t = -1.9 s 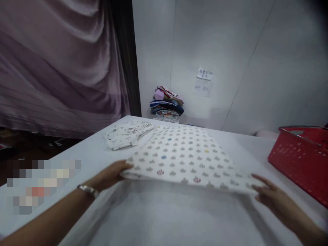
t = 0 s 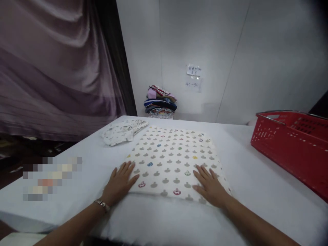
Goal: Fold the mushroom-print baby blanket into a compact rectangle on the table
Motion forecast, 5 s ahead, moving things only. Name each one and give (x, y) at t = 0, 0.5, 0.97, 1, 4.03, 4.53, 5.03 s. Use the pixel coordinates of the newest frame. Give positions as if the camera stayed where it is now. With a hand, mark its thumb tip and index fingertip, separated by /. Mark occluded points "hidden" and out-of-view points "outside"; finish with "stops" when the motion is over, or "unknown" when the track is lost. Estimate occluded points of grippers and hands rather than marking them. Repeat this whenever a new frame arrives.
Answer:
left hand: (136, 176)/(135, 164) (135, 185)/(139, 171) (136, 182)/(140, 169) (136, 182)/(140, 169) unknown

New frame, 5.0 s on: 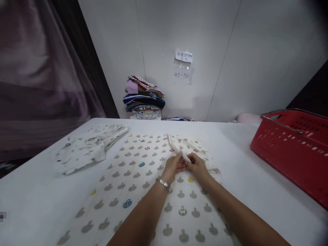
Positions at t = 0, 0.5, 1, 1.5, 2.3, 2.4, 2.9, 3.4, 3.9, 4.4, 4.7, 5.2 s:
left hand: (182, 151)/(184, 158) (180, 158)/(181, 159) (181, 160)/(184, 161) (182, 160)/(182, 160) (182, 159)/(179, 156) (182, 159)/(179, 156) (182, 158)/(180, 159) (182, 158)/(179, 159) (181, 159)/(180, 159) (182, 157)/(181, 158) (181, 156)/(180, 157) (183, 158)/(182, 160)
right hand: (187, 162)/(186, 161) (183, 163)/(182, 164) (183, 164)/(180, 163) (194, 149)/(191, 152) (199, 135)/(199, 134) (192, 140)/(190, 137) (187, 160)/(183, 155) (198, 147)/(194, 144) (203, 135)/(202, 136) (187, 156)/(186, 157) (184, 165)/(184, 163) (199, 133)/(199, 136)

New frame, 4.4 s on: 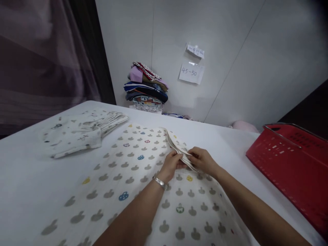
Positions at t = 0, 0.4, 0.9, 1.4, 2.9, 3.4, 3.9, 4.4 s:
mushroom-print baby blanket: (156, 174) (157, 174) (158, 173) hidden (156, 172) (155, 167) (154, 168) (155, 165)
left hand: (184, 155)/(183, 156) (184, 154)/(182, 155) (184, 157)/(183, 158) (159, 135)/(159, 136) (133, 143)/(132, 139) (175, 239)/(184, 222) (225, 207)/(220, 204) (229, 223)/(229, 220)
right hand: (190, 155)/(188, 156) (186, 164)/(185, 161) (202, 133)/(201, 136) unknown

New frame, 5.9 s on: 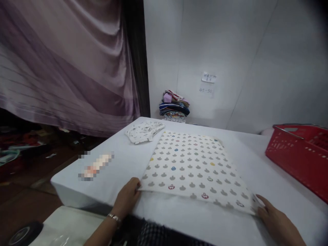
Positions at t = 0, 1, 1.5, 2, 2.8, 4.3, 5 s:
left hand: (135, 193)/(139, 189) (172, 153)/(170, 147) (172, 142)/(169, 138) (173, 136)/(169, 132) (172, 132)/(171, 132) (177, 136)/(178, 132) (170, 142)/(167, 137)
right hand: (261, 207)/(257, 198) (213, 151)/(215, 146) (213, 143)/(216, 140) (213, 144)/(215, 141) (211, 136)/(210, 137) (204, 139)/(203, 135) (215, 145)/(217, 142)

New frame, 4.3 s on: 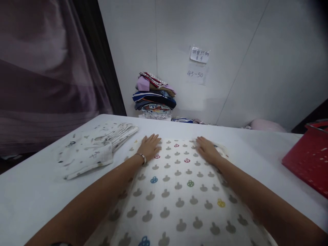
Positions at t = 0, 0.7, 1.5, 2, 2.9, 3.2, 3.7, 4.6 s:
mushroom-print baby blanket: (179, 191) (179, 191) (179, 191) (179, 191) (176, 194) (176, 190) (178, 191) (177, 199)
left hand: (158, 146)/(160, 139) (145, 162)/(142, 151) outside/(127, 224) outside outside outside outside outside
right hand: (199, 147)/(197, 140) (215, 156)/(217, 149) (258, 244)/(249, 216) outside outside outside outside outside

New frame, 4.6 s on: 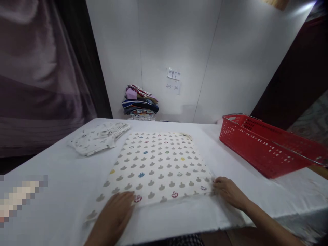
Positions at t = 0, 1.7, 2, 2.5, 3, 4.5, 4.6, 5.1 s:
mushroom-print baby blanket: (159, 161) (160, 166) (162, 167) (163, 168) (163, 165) (159, 160) stops
left hand: (130, 211)/(135, 198) (150, 192)/(154, 179) (145, 149)/(143, 143) (137, 137)/(134, 136) (132, 134)/(130, 135) unknown
right hand: (220, 187)/(212, 187) (190, 138)/(192, 140) (188, 135)/(190, 139) (187, 134)/(189, 138) (186, 133)/(189, 137) (214, 160)/(211, 157) (218, 168)/(216, 165) (219, 182)/(213, 179)

